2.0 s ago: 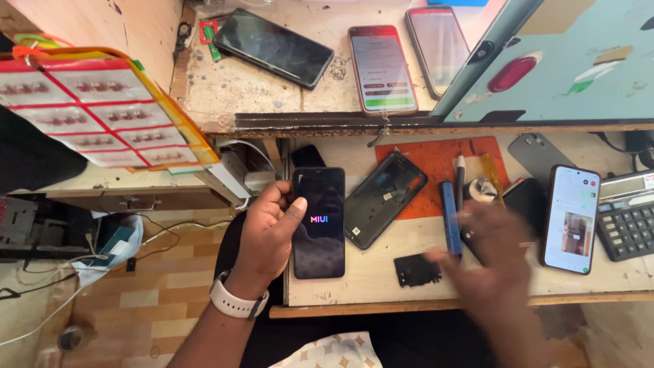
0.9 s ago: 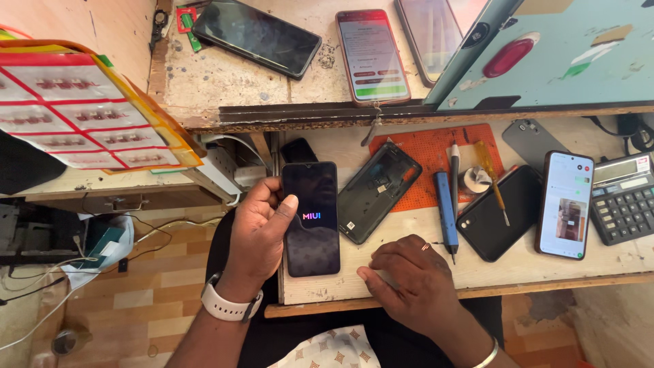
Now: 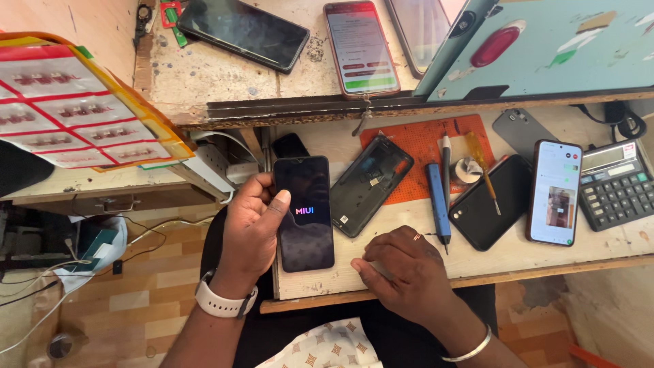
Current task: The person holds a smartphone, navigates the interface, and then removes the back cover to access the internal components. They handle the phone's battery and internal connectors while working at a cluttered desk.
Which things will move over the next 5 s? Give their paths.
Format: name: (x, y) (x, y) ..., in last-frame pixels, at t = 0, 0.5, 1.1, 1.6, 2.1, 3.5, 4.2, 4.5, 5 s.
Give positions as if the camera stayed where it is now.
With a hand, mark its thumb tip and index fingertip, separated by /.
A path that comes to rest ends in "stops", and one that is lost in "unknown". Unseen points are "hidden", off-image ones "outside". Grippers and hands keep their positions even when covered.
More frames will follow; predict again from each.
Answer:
right hand: (356, 264)/(367, 263) (356, 262)/(368, 261) (426, 225)/(450, 214) (512, 228)/(568, 219) (520, 231)/(574, 230) (529, 226)/(585, 210) (529, 222)/(581, 205) (525, 222)/(585, 203) (527, 191)/(587, 154)

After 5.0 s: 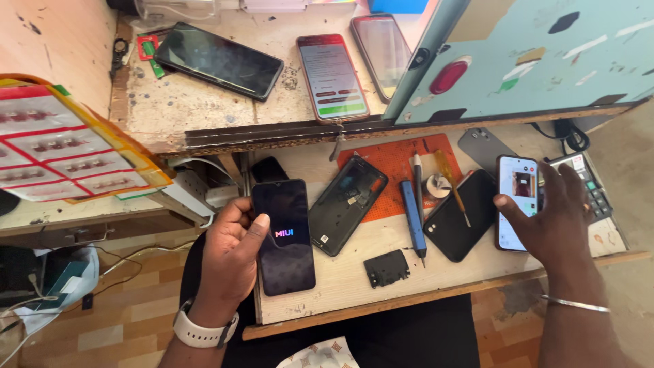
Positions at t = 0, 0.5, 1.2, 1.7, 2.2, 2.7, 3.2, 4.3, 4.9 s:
black phone back cover: (347, 204) (347, 204) (340, 213) (350, 203) (354, 200) (367, 199) (369, 194) stops
right hand: (494, 202)/(543, 165) (342, 296)/(370, 240) (337, 277)/(351, 252) (353, 256)/(375, 248) (373, 258)/(386, 242) (377, 254)/(390, 243) (396, 255)/(402, 248) (382, 257)/(386, 253) (397, 227)/(401, 219)

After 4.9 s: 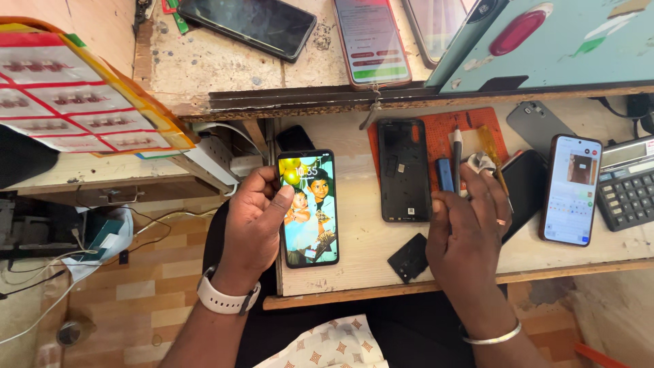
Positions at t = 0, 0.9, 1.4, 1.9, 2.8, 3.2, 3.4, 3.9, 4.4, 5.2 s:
left hand: (289, 189)/(295, 174) (267, 180)/(291, 186) (266, 179)/(290, 183) (269, 180)/(293, 180) (270, 178)/(290, 185) stops
right hand: (432, 205)/(437, 197) (307, 284)/(328, 205) (304, 300)/(322, 234) (301, 301)/(316, 237) (304, 290)/(326, 211) (304, 290)/(323, 216) (299, 308)/(304, 230) (307, 285)/(330, 233) (308, 285)/(330, 234) (305, 326)/(322, 267)

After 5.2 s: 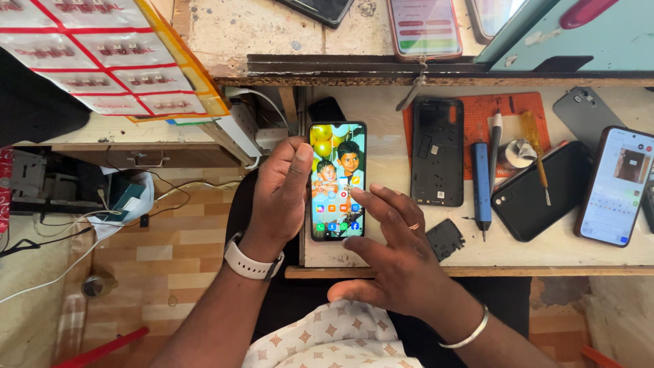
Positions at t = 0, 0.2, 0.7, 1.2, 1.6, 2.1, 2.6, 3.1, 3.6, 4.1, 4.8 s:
right hand: (331, 303)/(350, 247) (331, 301)/(350, 252) (332, 300)/(340, 250) (330, 298)/(339, 246) (328, 304)/(340, 250) outside (303, 263)/(298, 252) (264, 333)/(263, 329) (338, 196)/(364, 125) (346, 219)/(367, 199) (338, 211)/(371, 158)

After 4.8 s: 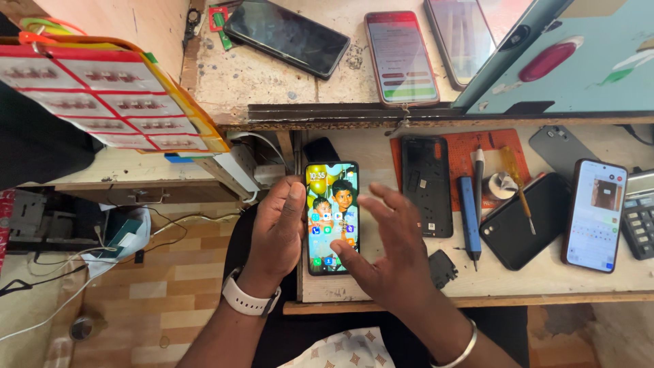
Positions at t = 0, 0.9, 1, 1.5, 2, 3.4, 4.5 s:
right hand: (332, 244)/(361, 195) (334, 255)/(358, 216) (334, 255)/(359, 214) stops

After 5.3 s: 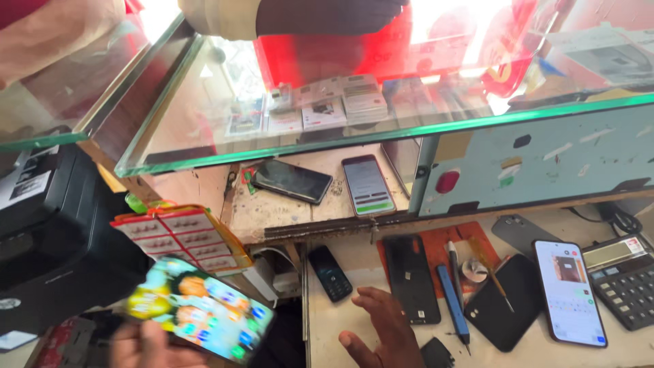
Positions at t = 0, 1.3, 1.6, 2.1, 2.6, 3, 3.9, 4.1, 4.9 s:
black smartphone with colorful photo wallpaper: (200, 310) (271, 268) (312, 308) (328, 330) (327, 328) (329, 327) (332, 314) (330, 317) (329, 324)
left hand: (160, 319)/(174, 291) (229, 259)/(230, 245) (288, 273)/(300, 264) (315, 284)/(336, 280) (313, 284)/(331, 280) (313, 282)/(332, 279) (311, 275)/(328, 265) (312, 277)/(330, 267) (326, 283)/(345, 284)
right hand: (344, 335)/(358, 301) (336, 295)/(346, 266) (353, 299)/(348, 263) (355, 288)/(358, 262) (356, 288)/(357, 265) (354, 288)/(359, 261) (356, 286)/(358, 261) (354, 286)/(358, 260) (351, 291)/(351, 264)

